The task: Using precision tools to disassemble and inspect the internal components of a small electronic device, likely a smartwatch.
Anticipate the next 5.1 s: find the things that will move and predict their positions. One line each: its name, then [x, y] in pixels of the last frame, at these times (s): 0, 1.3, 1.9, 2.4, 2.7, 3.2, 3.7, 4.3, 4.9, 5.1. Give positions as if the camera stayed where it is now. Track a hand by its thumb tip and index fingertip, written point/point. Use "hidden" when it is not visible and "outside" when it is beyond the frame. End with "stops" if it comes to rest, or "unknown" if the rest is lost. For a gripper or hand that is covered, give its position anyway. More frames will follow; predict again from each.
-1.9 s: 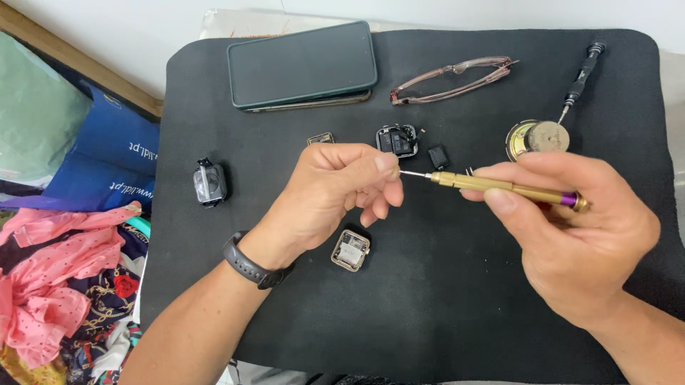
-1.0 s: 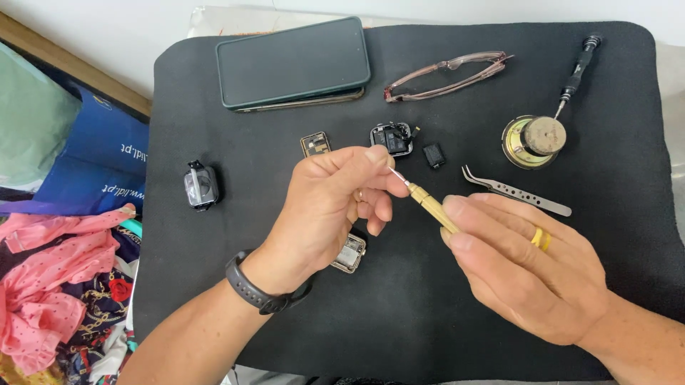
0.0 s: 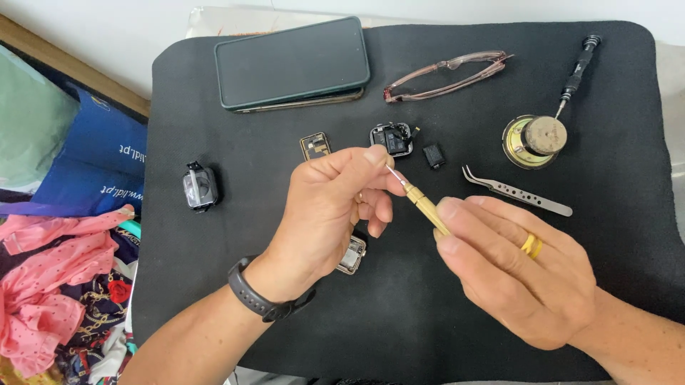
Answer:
gold precision screwdriver: [440, 224] [445, 220] [447, 221] [446, 221] [448, 221] [452, 222] [489, 186] [483, 165] [494, 167] [498, 182]
left hand: [381, 149]/[394, 181] [382, 149]/[402, 183] [381, 151]/[404, 183] [382, 153]/[405, 187] [381, 153]/[401, 182] [379, 153]/[399, 182] [372, 154]/[405, 167] [378, 161]/[411, 165] [389, 165]/[398, 162] [393, 179]/[389, 160]
right hand: [446, 246]/[450, 242] [446, 227]/[457, 234] [449, 234]/[465, 237] [450, 236]/[465, 236] [451, 229]/[465, 234] [454, 229]/[470, 230] [487, 183]/[511, 168] [501, 166]/[501, 135] [508, 170]/[522, 139] [504, 177]/[525, 157]

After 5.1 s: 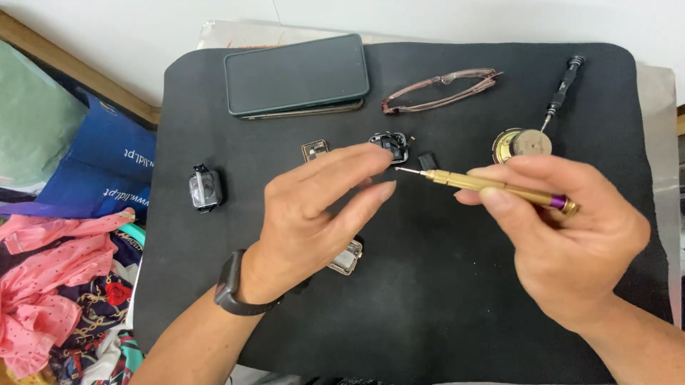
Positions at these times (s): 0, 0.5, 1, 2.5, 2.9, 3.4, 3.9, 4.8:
gold precision screwdriver: [485, 187] [477, 195] [478, 199] [463, 214] [461, 214] [464, 213] [501, 197] [500, 195]
left hand: [388, 182]/[384, 164] [390, 180]/[382, 173] [392, 177]/[387, 175] [381, 176]/[384, 172] [382, 176]/[384, 172] [380, 176]/[383, 171] [385, 185]/[394, 191] [389, 194]/[397, 197]
right hand: [490, 183]/[510, 165] [476, 193]/[503, 176] [475, 196]/[501, 179] [468, 222]/[483, 215] [467, 222]/[483, 220] [471, 218]/[477, 207] [505, 192]/[538, 167] [499, 193]/[527, 159]

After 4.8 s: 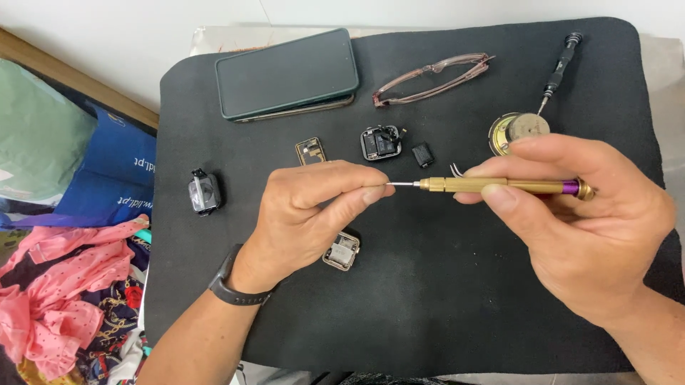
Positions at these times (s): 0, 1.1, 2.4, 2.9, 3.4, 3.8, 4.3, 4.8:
gold precision screwdriver: [490, 186] [480, 177] [479, 179] [476, 177] [472, 174] [475, 170] [476, 162] [513, 126]
tiny screw: hidden hidden [384, 186] [385, 187] [386, 189] [389, 182] [393, 174] [435, 132]
left hand: [377, 192]/[387, 193] [379, 200]/[392, 197] [377, 192]/[387, 198] [378, 193]/[388, 199] [379, 197]/[389, 197] [375, 187]/[390, 198] [264, 145]/[293, 179] outside
right hand: [490, 184]/[515, 148] [487, 172]/[502, 129] [486, 179]/[508, 132] [487, 177]/[499, 131] [477, 176]/[488, 125] [484, 170]/[495, 123] [486, 160]/[495, 119] [532, 120]/[537, 89]

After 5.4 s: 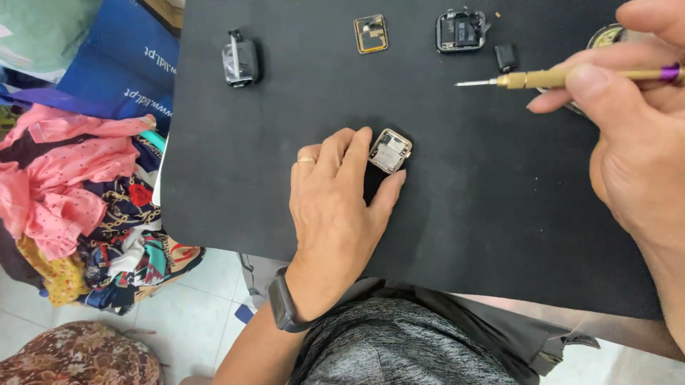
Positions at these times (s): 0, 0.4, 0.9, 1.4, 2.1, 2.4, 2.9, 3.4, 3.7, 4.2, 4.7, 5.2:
gold precision screwdriver: [567, 78] [545, 126] [511, 176] [469, 178] [463, 174] [438, 175] [441, 168] [437, 165] stops
open gold smartwatch case: [390, 151] [403, 156] [407, 159] [404, 162] [411, 162] stops
tiny screw: [457, 84] [428, 130] [425, 170] [412, 180] [419, 178] hidden hidden hidden hidden hidden hidden hidden
left hand: [397, 174]/[368, 132] [397, 171]/[394, 146] [391, 165]/[401, 156] [394, 170]/[402, 147] [392, 179]/[412, 139] [391, 178]/[416, 139] [399, 168]/[402, 158] stops
right hand: [586, 66]/[622, 16] [542, 121]/[584, 70] [497, 167]/[500, 141] [460, 174]/[433, 143] [473, 152]/[433, 143] [445, 159]/[411, 143] [448, 152]/[413, 133] [443, 144]/[411, 129] stops

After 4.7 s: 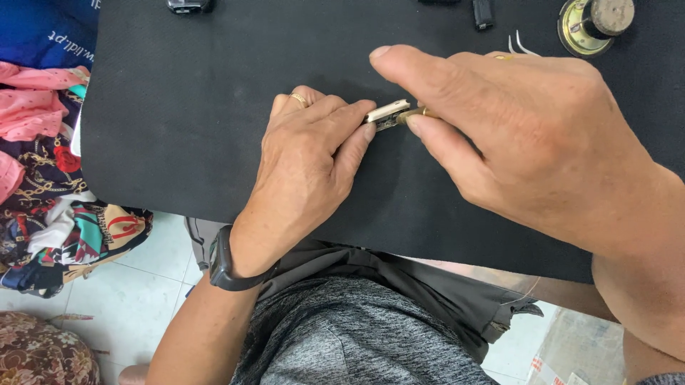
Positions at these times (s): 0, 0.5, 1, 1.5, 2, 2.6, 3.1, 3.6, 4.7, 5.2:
left hand: [373, 123]/[377, 110] [371, 121]/[377, 114] [373, 123]/[379, 112] [372, 123]/[378, 112] [376, 123]/[378, 112] [375, 122]/[377, 115] [374, 121]/[378, 109] [374, 122]/[377, 111] [371, 116]/[386, 95] [372, 119]/[386, 98]
right hand: [421, 91]/[390, 68] [421, 91]/[392, 71] [422, 93]/[390, 71] [421, 86]/[389, 72] [421, 90]/[387, 69] [416, 92]/[381, 68] [397, 92]/[383, 57] [406, 100]/[384, 70] [415, 90]/[381, 70] [409, 83]/[389, 61]

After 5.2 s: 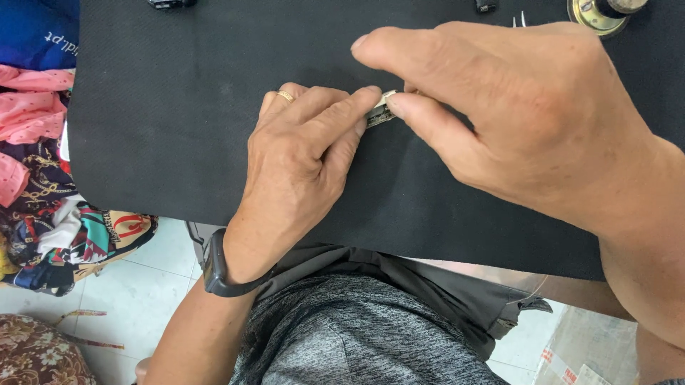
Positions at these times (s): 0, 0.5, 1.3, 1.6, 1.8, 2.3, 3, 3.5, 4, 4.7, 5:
right hand: [400, 75]/[377, 52] [392, 85]/[369, 76] [394, 68]/[385, 73] [409, 79]/[364, 70] [373, 81]/[375, 77] [390, 85]/[358, 56] [406, 84]/[365, 60] [387, 93]/[371, 66] [377, 76]/[373, 64] [379, 74]/[375, 70] [393, 65]/[380, 63]

